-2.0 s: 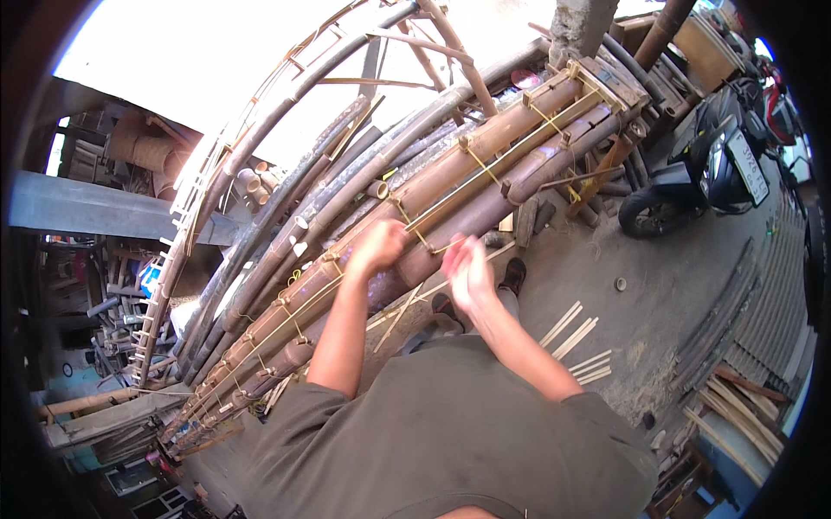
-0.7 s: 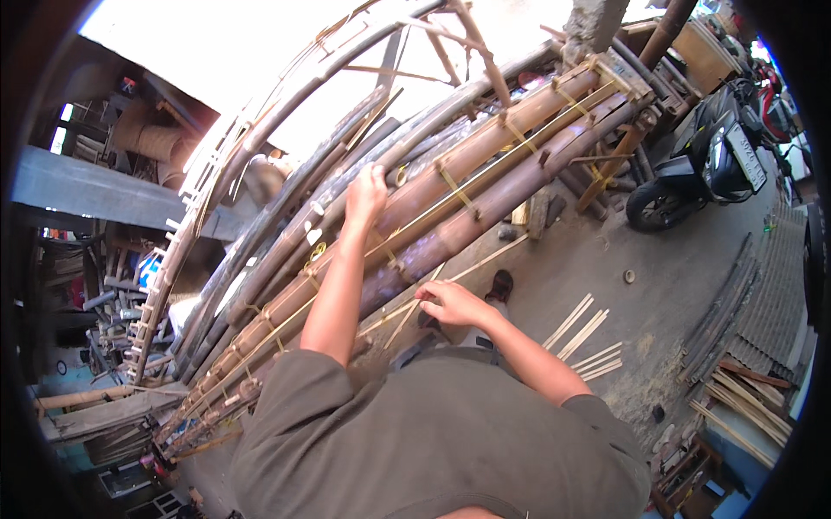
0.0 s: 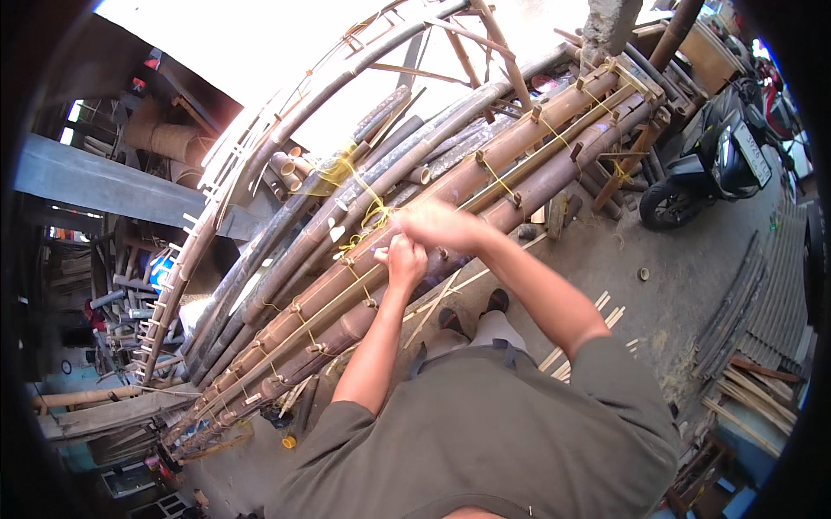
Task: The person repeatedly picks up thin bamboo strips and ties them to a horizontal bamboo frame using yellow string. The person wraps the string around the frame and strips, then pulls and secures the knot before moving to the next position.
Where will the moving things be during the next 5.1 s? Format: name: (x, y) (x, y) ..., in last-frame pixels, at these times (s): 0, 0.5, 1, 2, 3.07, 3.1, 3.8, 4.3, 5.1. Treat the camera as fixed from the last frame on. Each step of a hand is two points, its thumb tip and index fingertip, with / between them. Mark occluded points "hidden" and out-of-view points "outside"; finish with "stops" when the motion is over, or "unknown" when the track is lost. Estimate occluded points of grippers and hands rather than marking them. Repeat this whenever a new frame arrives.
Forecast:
yellow string: (367, 197) (427, 234) (429, 226) stops
yellow string: (360, 282) (360, 282) (379, 273) (359, 281) stops
yellow string: (305, 327) (305, 327) (305, 327) hidden (256, 301) (250, 304) (306, 329) (304, 348) (294, 333)
left hand: (422, 235)/(422, 234) (398, 181)/(399, 182) (371, 279)/(365, 267) (341, 215)/(346, 215) (307, 311)/(313, 308) (306, 313)/(312, 311) (291, 252)/(297, 250) (272, 249)/(275, 237) (265, 338)/(265, 331)
right hand: (396, 221)/(407, 240) (433, 302)/(442, 300) (351, 275)/(344, 284) (387, 357)/(404, 357) (253, 327)/(273, 336) (256, 349)/(278, 353) (366, 351)/(370, 338) (635, 454)/(618, 457) (325, 379)/(323, 378)

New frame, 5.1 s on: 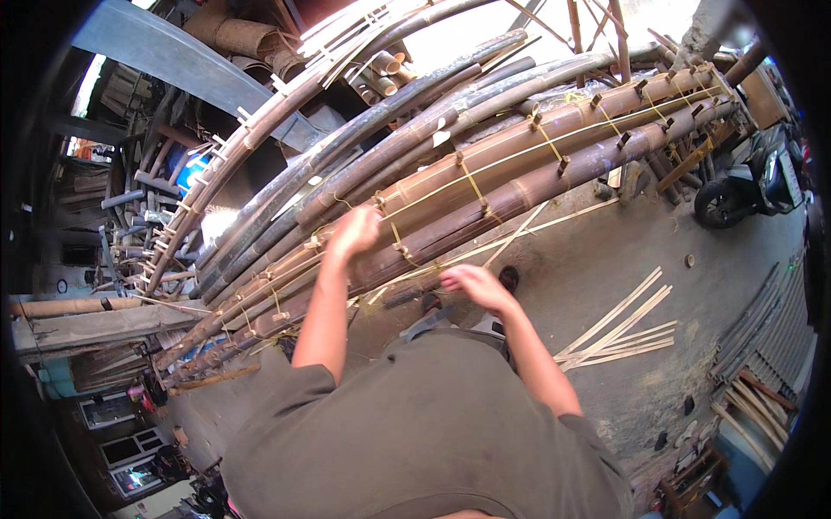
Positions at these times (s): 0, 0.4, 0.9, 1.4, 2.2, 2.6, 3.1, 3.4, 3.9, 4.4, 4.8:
yellow string: (393, 231) (387, 236) (385, 242) (380, 211) (390, 228) (398, 223) stops
yellow string: hidden (329, 266) (329, 266) (329, 266) (333, 268) (336, 269) (280, 286) (326, 276) (373, 261) (326, 265) (326, 265)
yellow string: hidden (273, 294) (273, 294) (273, 294) (273, 294) (273, 294) (273, 294) (273, 294) (275, 292) (278, 290) (245, 283)
left hand: (377, 216)/(373, 209) (403, 224)/(397, 212) (398, 225)/(392, 216) (394, 214)/(399, 212) (390, 166)/(394, 163) (333, 269)/(331, 256) (331, 260)/(337, 254) (329, 257)/(334, 255) (324, 200)/(329, 195) (302, 293)/(298, 276) (285, 286)/(293, 284)
right hand: (455, 273)/(445, 276) (418, 237)/(413, 232) (407, 241)/(390, 242) (352, 178)/(379, 170) (396, 293)/(406, 289) (366, 288)/(360, 286) (296, 244)/(319, 236) (329, 323)/(347, 326) (505, 376)/(498, 367) (292, 301)/(283, 307) (249, 262)/(275, 256)

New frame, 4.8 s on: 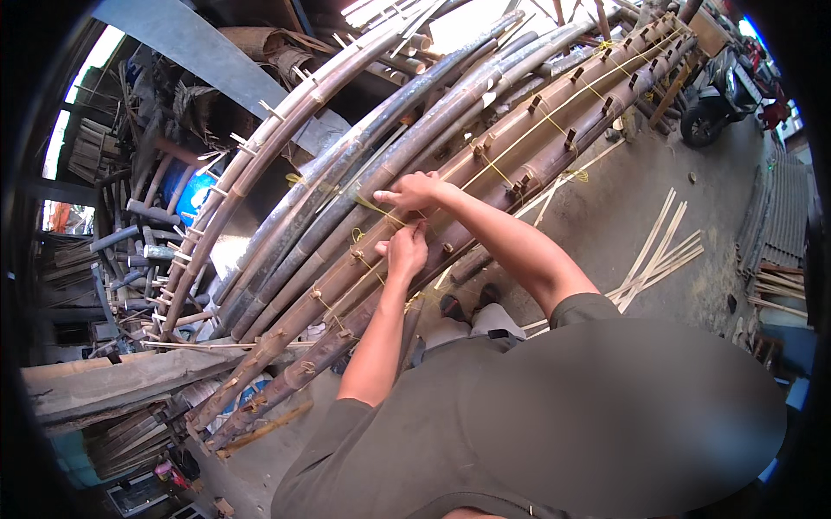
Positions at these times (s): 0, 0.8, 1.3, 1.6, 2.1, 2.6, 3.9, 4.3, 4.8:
yellow string: (387, 214) (424, 229) (427, 225) (427, 225) (427, 225) (427, 225) hidden hidden hidden
yellow string: (369, 265) (369, 265) (306, 300) (324, 261) (371, 274) (376, 273) (376, 273) hidden hidden
yellow string: (330, 311) (330, 311) (330, 311) (330, 311) (330, 311) (319, 324) (349, 330) hidden hidden
left hand: (423, 224)/(425, 225) (383, 172)/(381, 171) (383, 276)/(371, 267) (372, 269)/(374, 266) (336, 208)/(338, 207) (332, 316)/(330, 307) (330, 246)/(324, 245) (515, 256)/(520, 244) (571, 319)/(567, 311)
right hand: (376, 197)/(396, 196) (454, 286)/(447, 276) (317, 294)/(332, 302) (322, 245)/(339, 264) (386, 333)/(402, 331) (372, 314)/(365, 320) (461, 332)/(451, 336) (531, 310)/(525, 313) (600, 316)/(596, 319)

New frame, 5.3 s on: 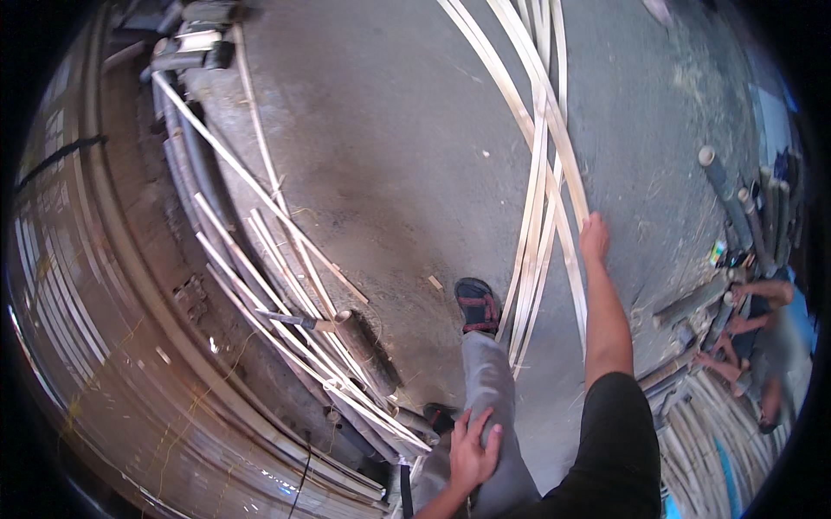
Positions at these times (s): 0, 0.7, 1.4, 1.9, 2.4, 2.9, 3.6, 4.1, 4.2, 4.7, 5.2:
long thin bamboo strip: (571, 175) hidden (115, 507) hidden hidden hidden hidden hidden hidden hidden hidden
left hand: (500, 428)/(489, 408) outside/(205, 513) outside unknown

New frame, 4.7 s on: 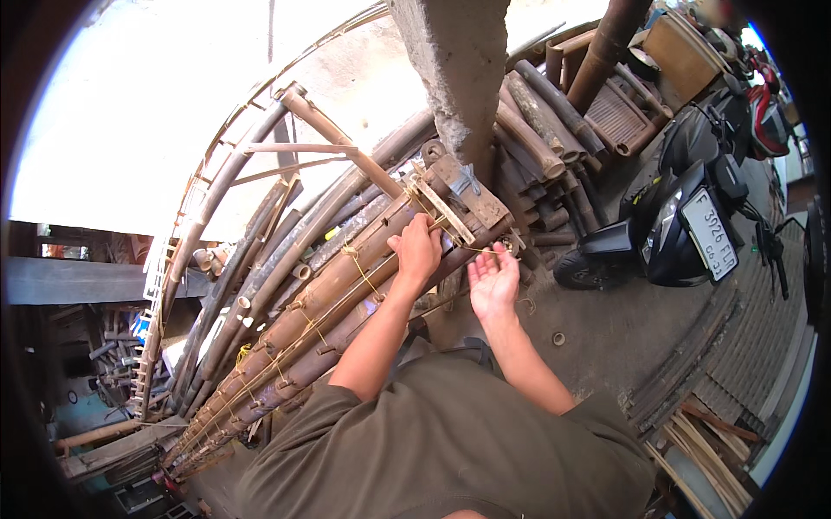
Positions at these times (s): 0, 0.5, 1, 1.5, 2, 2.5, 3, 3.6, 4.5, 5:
long thin bamboo strip: (344, 306) (339, 304) (389, 266) (389, 266) (281, 360) (281, 358) (281, 358) (263, 371) (248, 386) (234, 397)
yellow string: (422, 205) (377, 185) (437, 218) (422, 203) stops
left hand: (438, 230)/(431, 225) (436, 219)/(436, 224) (386, 147)/(395, 147) (281, 284)/(279, 278) (324, 320)/(331, 316) (295, 295)/(306, 297) (267, 318)/(268, 315) (284, 351)/(291, 344) (230, 342)/(227, 330) (259, 377)/(262, 372)
right hand: (503, 248)/(494, 244) (369, 190)/(387, 198) (461, 289)/(471, 295) (359, 367)/(356, 376) (275, 288)/(296, 277) (330, 373)/(348, 378) (303, 405)/(308, 405) (236, 341)/(250, 343) (284, 416)/(282, 410) (224, 353)/(241, 342)

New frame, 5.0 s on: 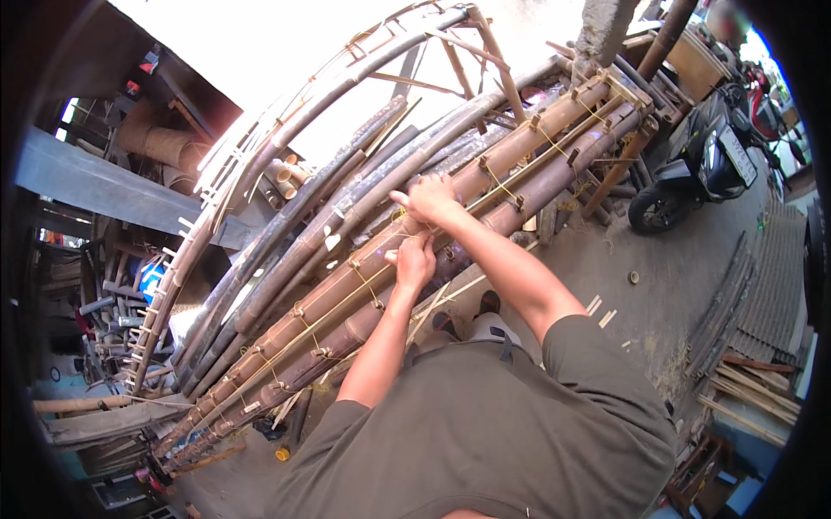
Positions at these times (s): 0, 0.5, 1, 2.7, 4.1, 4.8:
long thin bamboo strip: (374, 279) (355, 294) (355, 294) (355, 294) (289, 349) (284, 354)
yellow string: (423, 228) (423, 255) (441, 226) stops
yellow string: (310, 333) (310, 333) (310, 333) hidden (257, 310) (254, 307)
left hand: (432, 237)/(433, 234) (404, 190)/(413, 192) (346, 221)/(342, 219) (326, 254)/(331, 258) (327, 321)/(329, 314) (311, 324)/(317, 323)
right hand: (391, 195)/(412, 189) (434, 298)/(449, 305) (413, 343)/(407, 339) (377, 259)/(387, 263) (259, 315)/(264, 308) (265, 306)/(271, 299)

